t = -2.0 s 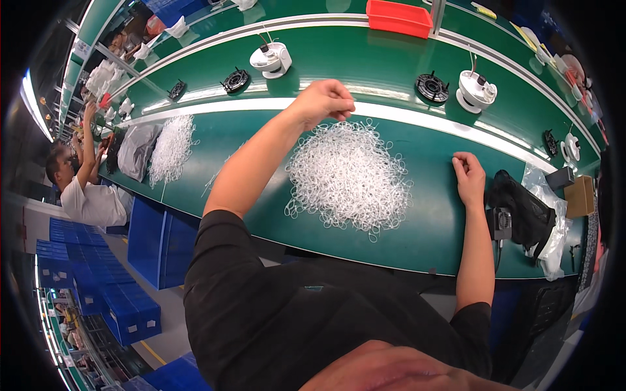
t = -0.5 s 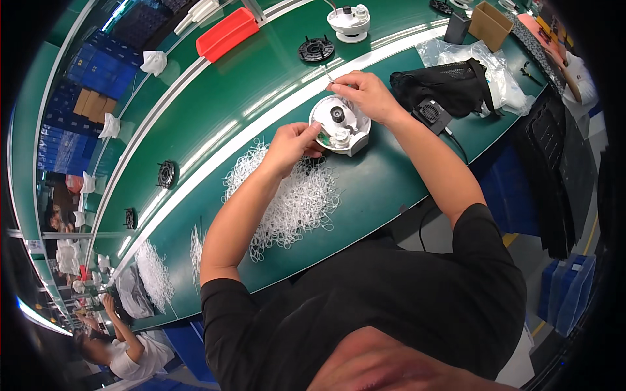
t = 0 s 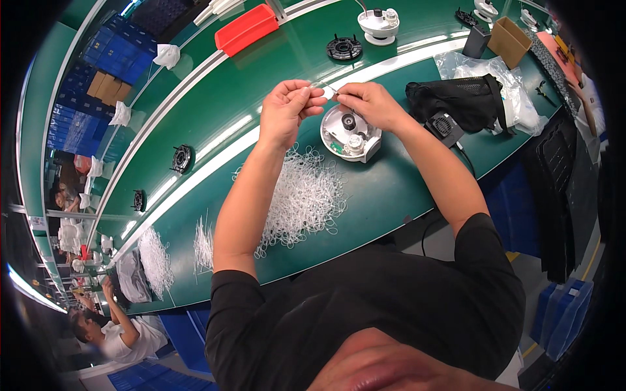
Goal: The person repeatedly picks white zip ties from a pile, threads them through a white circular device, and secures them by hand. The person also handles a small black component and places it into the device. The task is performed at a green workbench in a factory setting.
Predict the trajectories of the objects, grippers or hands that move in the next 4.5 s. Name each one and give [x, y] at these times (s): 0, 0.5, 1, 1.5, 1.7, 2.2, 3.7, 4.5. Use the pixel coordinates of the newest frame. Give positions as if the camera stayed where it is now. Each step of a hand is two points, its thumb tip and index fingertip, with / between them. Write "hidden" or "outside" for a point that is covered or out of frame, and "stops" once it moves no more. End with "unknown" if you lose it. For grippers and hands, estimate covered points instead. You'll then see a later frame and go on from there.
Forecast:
white circular device: [350, 134] [352, 131] [355, 134] [356, 133] [355, 128] [353, 128] [290, 53] [276, 73]
white zip tie: [315, 87] [333, 92] hidden hidden hidden hidden hidden hidden
left hand: [306, 87]/[308, 83] [329, 94]/[327, 92] [337, 113]/[336, 110] [336, 119]/[335, 117] [333, 115]/[330, 115] [322, 114]/[319, 114] [275, 61]/[282, 67] [304, 145]/[294, 142]
right hand: [341, 99]/[337, 101] [342, 100]/[338, 101] [346, 92]/[341, 95] [350, 115]/[349, 108] [355, 115]/[357, 109] [358, 114]/[359, 108] [360, 99]/[361, 95] [365, 97]/[363, 94]

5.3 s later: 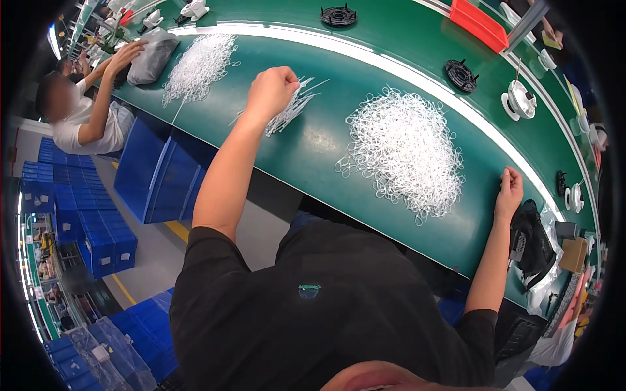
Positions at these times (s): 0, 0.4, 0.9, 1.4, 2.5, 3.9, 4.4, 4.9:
white zip tie: hidden hidden [328, 69] [404, 107] [392, 114] [387, 124] hidden hidden
left hand: [295, 84]/[291, 82] [303, 92]/[299, 90] [312, 75]/[312, 74] [385, 112]/[387, 110] [385, 115]/[385, 110] [373, 126]/[374, 122] [296, 101]/[291, 99] [300, 97]/[298, 96]
right hand: [507, 171]/[506, 168] [506, 174]/[505, 172] [509, 162]/[509, 158] [414, 118]/[422, 109] [401, 121]/[403, 113] [395, 129]/[402, 123] [409, 138]/[414, 132] [409, 140]/[414, 135]

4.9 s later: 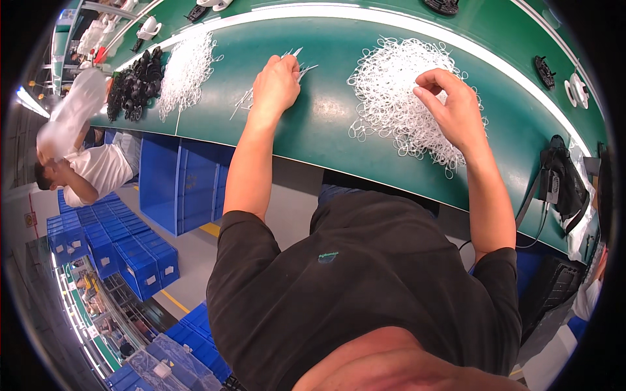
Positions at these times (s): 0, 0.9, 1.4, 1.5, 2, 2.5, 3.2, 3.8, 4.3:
left hand: [294, 72]/[291, 71] [362, 72]/[361, 65] [365, 65]/[368, 62] [368, 68]/[369, 63] [371, 74]/[370, 68] [370, 75]/[369, 70] [298, 54]/[293, 53] [292, 57]/[291, 54] [304, 23]/[306, 23]
right hand: [420, 90]/[424, 83] [382, 80]/[384, 70] [387, 92]/[389, 83] [389, 91]/[391, 83] [390, 81]/[390, 73] [388, 82]/[385, 76] [415, 84]/[415, 76] [415, 85]/[416, 79] [390, 79]/[395, 60]

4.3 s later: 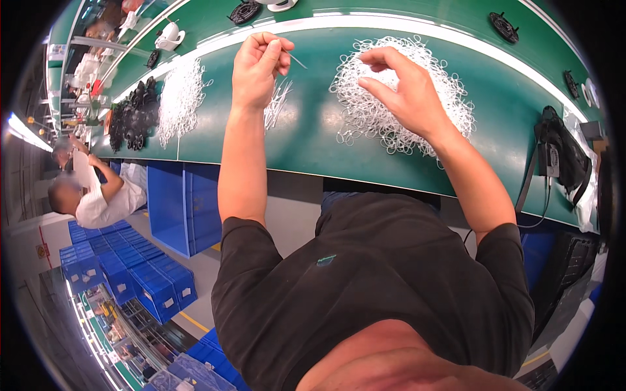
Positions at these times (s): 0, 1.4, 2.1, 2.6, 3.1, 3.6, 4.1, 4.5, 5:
white zip tie: [291, 57] [349, 73] hidden hidden hidden hidden hidden hidden hidden
white zip tie: hidden hidden hidden hidden [245, 85] [318, 81] [365, 73] [378, 67] [378, 64]
left hand: [278, 42]/[280, 41] [341, 76]/[343, 71] [261, 75]/[256, 74] [249, 90]/[247, 89] [236, 90]/[234, 87] [304, 81]/[303, 78] [360, 68]/[354, 61] [370, 68]/[367, 60] [370, 65]/[367, 59]
right hand: [364, 81]/[367, 62] [360, 79]/[359, 75] [397, 77]/[398, 71] [397, 80]/[398, 75] [391, 85]/[392, 78] [357, 84]/[357, 70] [372, 75]/[368, 78] [389, 73]/[389, 68] [391, 73]/[391, 68]

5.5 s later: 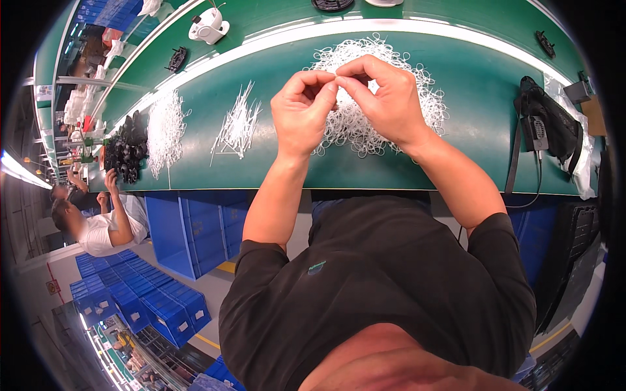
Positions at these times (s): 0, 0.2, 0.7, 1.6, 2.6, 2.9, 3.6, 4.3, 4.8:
white circular device: [384, 2] [384, 2] [384, 2] [384, 2] [498, 67] [497, 70] [494, 69] [486, 70] [479, 71]
white zip tie: [335, 76] [339, 81] [365, 74] [426, 20] [443, 32] [447, 35] [469, 29] hidden hidden
left hand: [333, 83]/[330, 75] [338, 87]/[335, 79] [359, 81]/[358, 76] [422, 6]/[422, 11] [458, 60]/[451, 59] [449, 41]/[442, 38] [468, 28]/[467, 23] [464, 49]/[464, 45] [462, 49]/[459, 47]
right hand: [345, 77]/[345, 74] [347, 79]/[349, 75] [377, 79]/[379, 68] [465, 54]/[465, 49] [493, 43]/[487, 40] [485, 40]/[477, 39] [474, 39]/[470, 40] [489, 35]/[479, 34] [474, 58]/[472, 52]

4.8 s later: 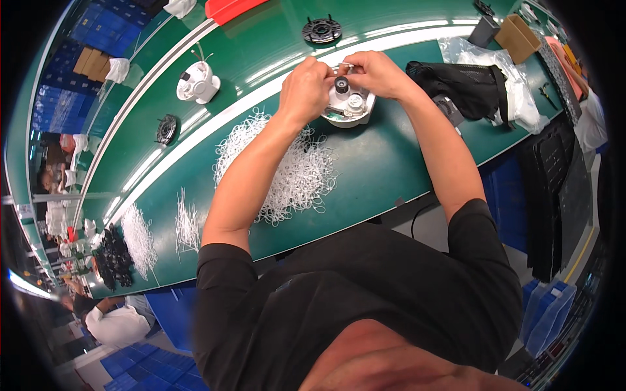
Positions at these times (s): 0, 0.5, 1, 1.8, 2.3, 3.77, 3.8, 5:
white circular device: [347, 99] [339, 102] [285, 35] [362, 10] stops
white circular device: [198, 83] [198, 83] [214, 69] [277, 73] [338, 99] [343, 83] [342, 84] [322, 90]
left hand: [332, 80]/[329, 79] [313, 74]/[309, 72] [198, 75]/[202, 84] [266, 85]/[272, 76] [310, 87]/[307, 89] [310, 50]/[306, 46] [311, 50]/[307, 45] [319, 76]/[324, 65]
right hand: [348, 81]/[345, 76] [354, 78]/[355, 71] [313, 24]/[313, 29] [300, 49]/[297, 43] [361, 54]/[355, 52] [339, 55]/[338, 54] [338, 55]/[337, 55] [345, 46]/[339, 52]

